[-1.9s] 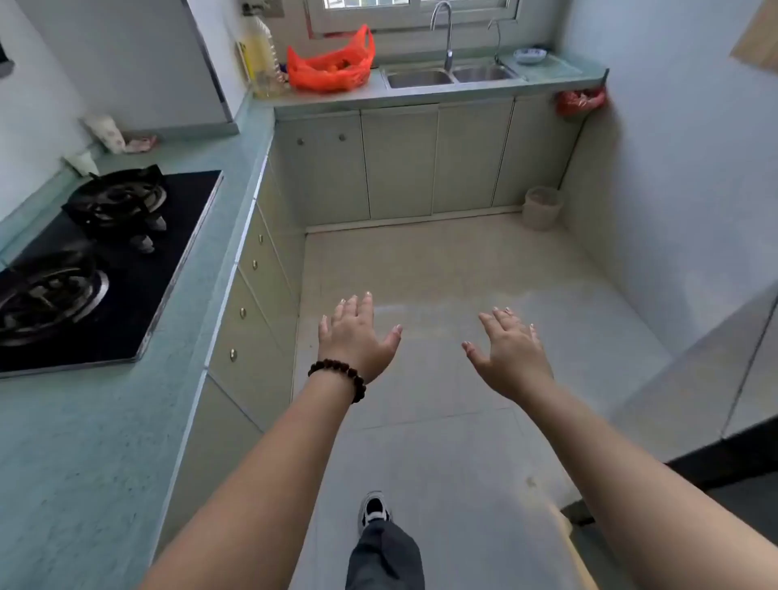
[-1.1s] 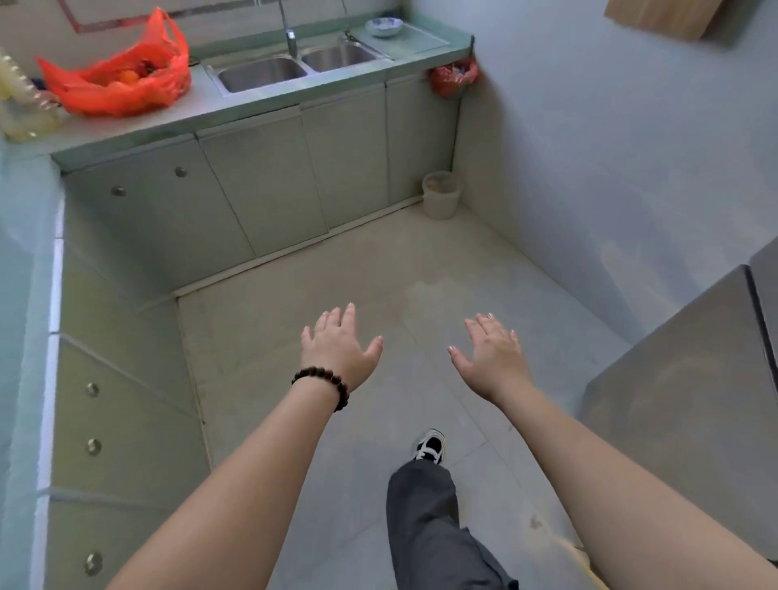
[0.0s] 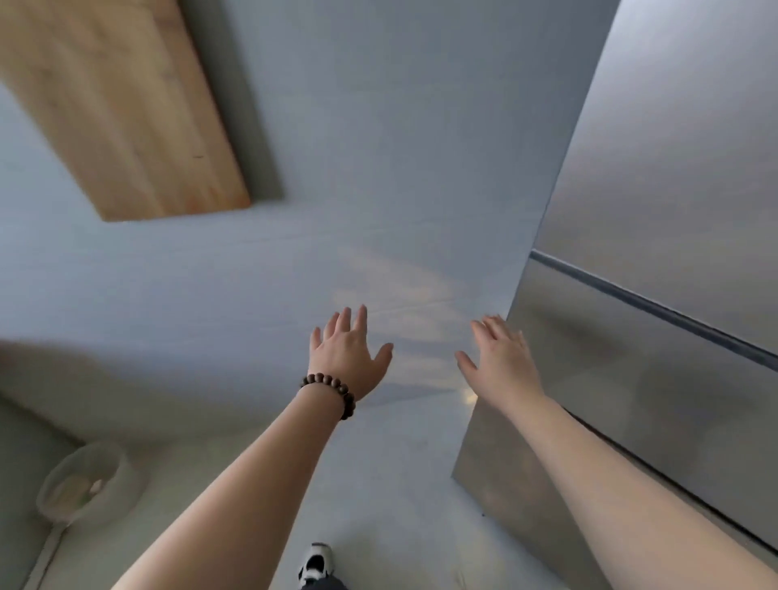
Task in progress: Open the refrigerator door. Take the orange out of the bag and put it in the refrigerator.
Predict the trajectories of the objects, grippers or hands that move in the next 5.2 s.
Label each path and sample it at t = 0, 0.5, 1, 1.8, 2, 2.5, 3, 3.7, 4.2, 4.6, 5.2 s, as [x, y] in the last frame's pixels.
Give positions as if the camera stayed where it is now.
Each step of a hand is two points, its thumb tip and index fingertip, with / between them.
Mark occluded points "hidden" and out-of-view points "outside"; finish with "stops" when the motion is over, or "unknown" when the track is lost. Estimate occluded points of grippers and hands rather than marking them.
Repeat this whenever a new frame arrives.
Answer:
upper refrigerator door: [681, 158] [681, 158] outside outside outside hidden hidden hidden hidden hidden hidden
left hand: [389, 339]/[359, 300] [436, 231]/[434, 196] [459, 195]/[463, 157] [474, 243]/[494, 190] [496, 279]/[530, 213] [577, 532]/[707, 408] unknown
right hand: [458, 349]/[474, 319] [478, 262]/[500, 237] [547, 187]/[565, 154] [525, 309]/[531, 251] [531, 390]/[527, 328] unknown

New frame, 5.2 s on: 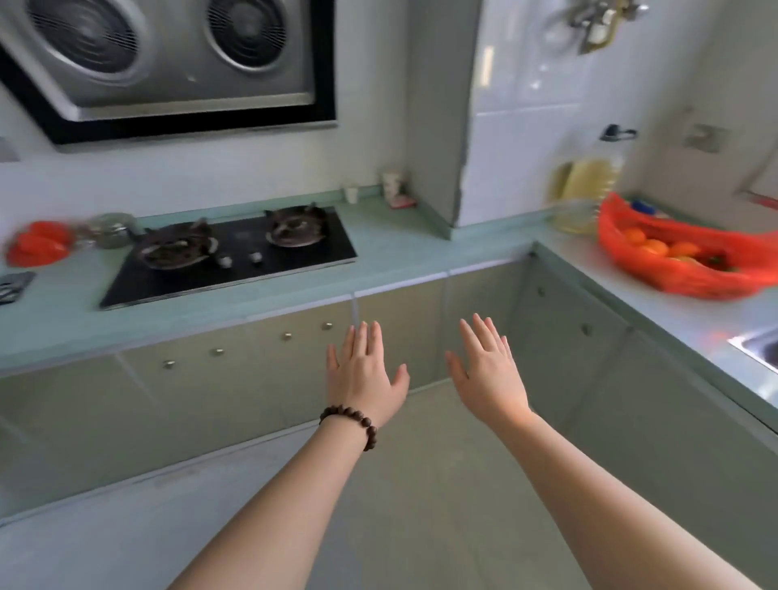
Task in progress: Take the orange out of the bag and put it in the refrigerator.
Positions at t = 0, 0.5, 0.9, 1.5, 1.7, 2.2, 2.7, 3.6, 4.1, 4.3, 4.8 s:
orange: hidden [651, 254] [651, 254] [651, 254] [651, 254] [651, 254] [649, 250] [687, 218] [776, 256] outside [734, 395]
orange: hidden [658, 248] [658, 248] [658, 248] [658, 248] [658, 248] [656, 244] [723, 226] outside outside [670, 433]
left hand: [402, 361]/[372, 317] [552, 412]/[531, 361] [609, 382]/[594, 338] [672, 268]/[658, 239] [667, 254]/[655, 229] [656, 230]/[653, 212] [653, 260]/[646, 242] [694, 230]/[687, 214] [773, 267]/outside outside [706, 384]/[776, 402]
right hand: [450, 350]/[464, 316] [624, 443]/[648, 419] [672, 410]/[694, 395] [716, 289]/[734, 280] [711, 279]/[727, 271] [678, 243]/[692, 234] [654, 246]/[660, 235] [712, 226]/[741, 218] outside outside [669, 406]/[687, 432]

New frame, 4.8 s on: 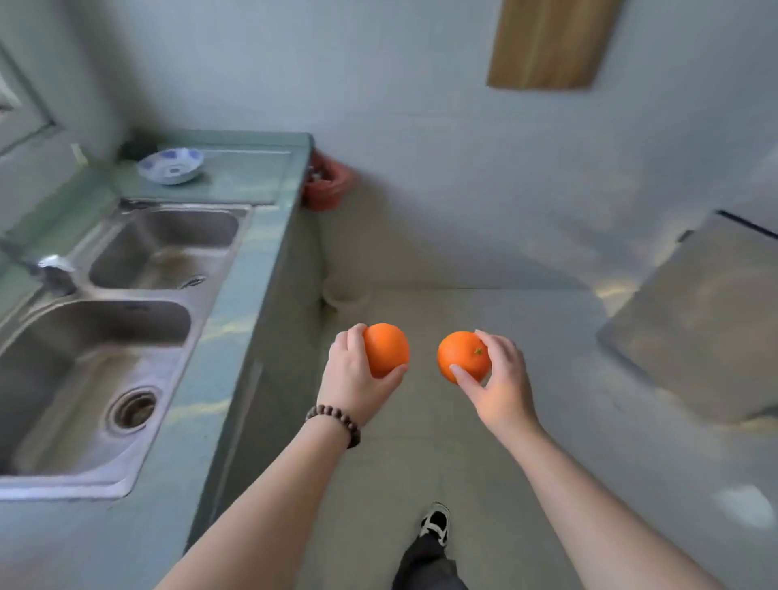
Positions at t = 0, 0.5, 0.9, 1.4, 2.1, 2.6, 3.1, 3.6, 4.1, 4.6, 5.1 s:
orange: [383, 350] [594, 295] [724, 248] outside outside outside outside outside outside stops
orange: [463, 358] [679, 331] outside outside outside outside outside outside outside outside outside
left hand: [405, 364]/[365, 326] [618, 311]/[586, 273] [750, 262]/[716, 222] outside outside outside outside outside outside outside outside
right hand: [454, 369]/[475, 336] [664, 335]/[699, 318] outside outside outside outside outside outside outside outside outside

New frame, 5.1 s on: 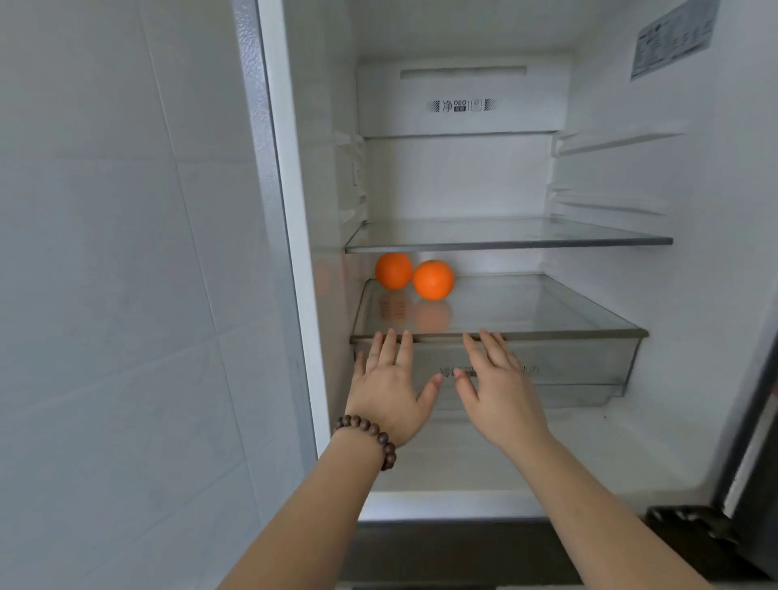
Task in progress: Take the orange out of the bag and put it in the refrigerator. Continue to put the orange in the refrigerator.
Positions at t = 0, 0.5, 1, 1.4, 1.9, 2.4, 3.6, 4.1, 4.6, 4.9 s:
left hand: [437, 370]/[405, 326] [424, 549]/[365, 486] outside unknown
right hand: [459, 366]/[466, 333] [449, 547]/[448, 482] outside unknown

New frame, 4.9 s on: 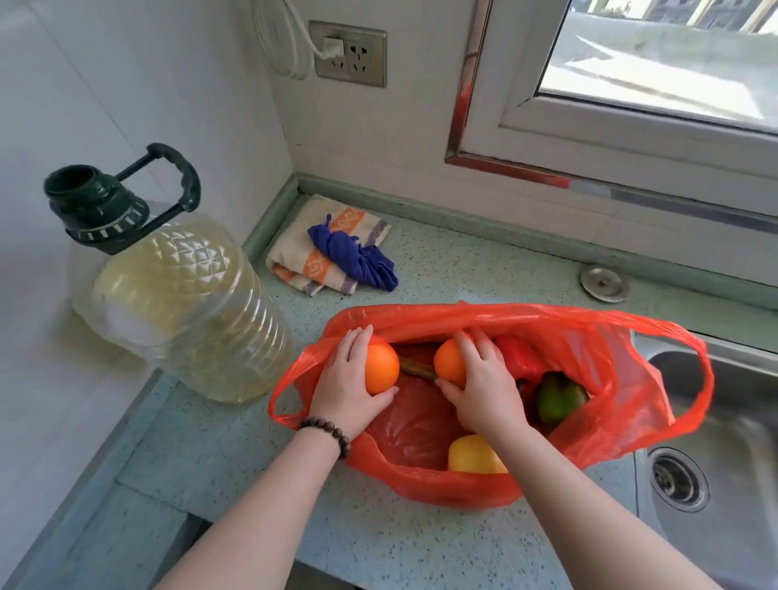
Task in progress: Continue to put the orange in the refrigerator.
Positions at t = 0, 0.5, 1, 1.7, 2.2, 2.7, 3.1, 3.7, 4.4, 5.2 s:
orange: [376, 366] [446, 357] [614, 513] hidden hidden hidden hidden hidden hidden hidden
orange: [456, 361] [522, 378] outside hidden hidden hidden hidden hidden hidden hidden
left hand: [398, 385]/[369, 321] [470, 387]/[446, 300] [620, 564]/[644, 451] unknown
right hand: [439, 377]/[457, 325] [492, 391]/[533, 331] [667, 577]/outside unknown

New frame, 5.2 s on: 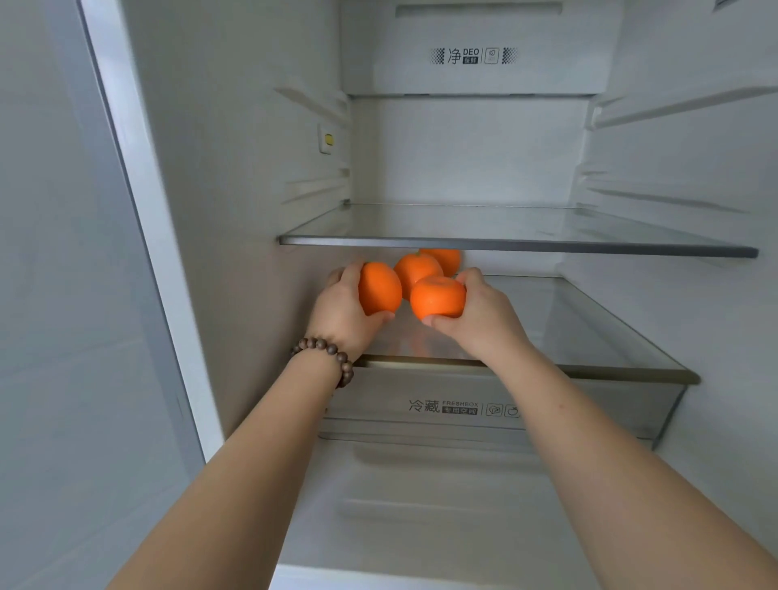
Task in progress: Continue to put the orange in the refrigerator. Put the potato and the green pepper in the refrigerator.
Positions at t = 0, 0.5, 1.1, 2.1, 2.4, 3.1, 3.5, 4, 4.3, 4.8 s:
orange: [377, 288] [381, 293] [391, 306] hidden hidden hidden hidden hidden hidden hidden
orange: [438, 299] [439, 301] [452, 309] hidden hidden hidden hidden hidden hidden hidden
left hand: [391, 311]/[362, 254] [401, 318]/[350, 255] [400, 397]/[339, 340] unknown
right hand: [424, 317]/[454, 288] [427, 317]/[458, 272] [442, 399]/[473, 344] unknown

